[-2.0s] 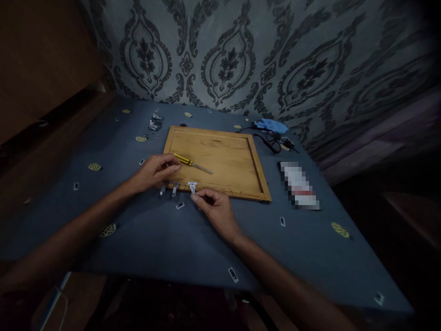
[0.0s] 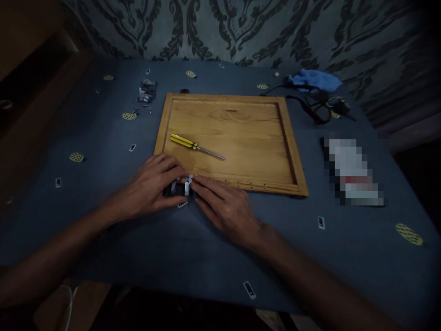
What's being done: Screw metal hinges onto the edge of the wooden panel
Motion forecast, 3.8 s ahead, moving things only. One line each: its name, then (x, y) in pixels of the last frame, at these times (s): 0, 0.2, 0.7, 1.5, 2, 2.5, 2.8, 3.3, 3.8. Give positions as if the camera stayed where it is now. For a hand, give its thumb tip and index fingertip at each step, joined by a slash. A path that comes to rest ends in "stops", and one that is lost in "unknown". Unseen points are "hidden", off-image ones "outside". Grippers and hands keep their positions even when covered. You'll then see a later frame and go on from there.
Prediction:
left hand: (187, 195)/(188, 180) (188, 195)/(189, 179) (191, 196)/(189, 180) (192, 196)/(189, 179) (192, 198)/(188, 180) (192, 197)/(189, 180) (192, 197)/(189, 181) (193, 200)/(190, 171) (163, 144)/(162, 145)

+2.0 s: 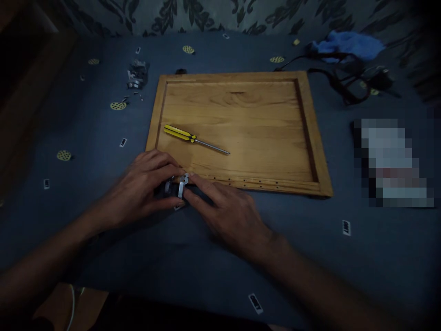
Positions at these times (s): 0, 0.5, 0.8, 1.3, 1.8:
left hand: (187, 201)/(184, 179) (188, 200)/(185, 179) (188, 199)/(185, 180) (187, 204)/(185, 169) (149, 139)/(149, 140)

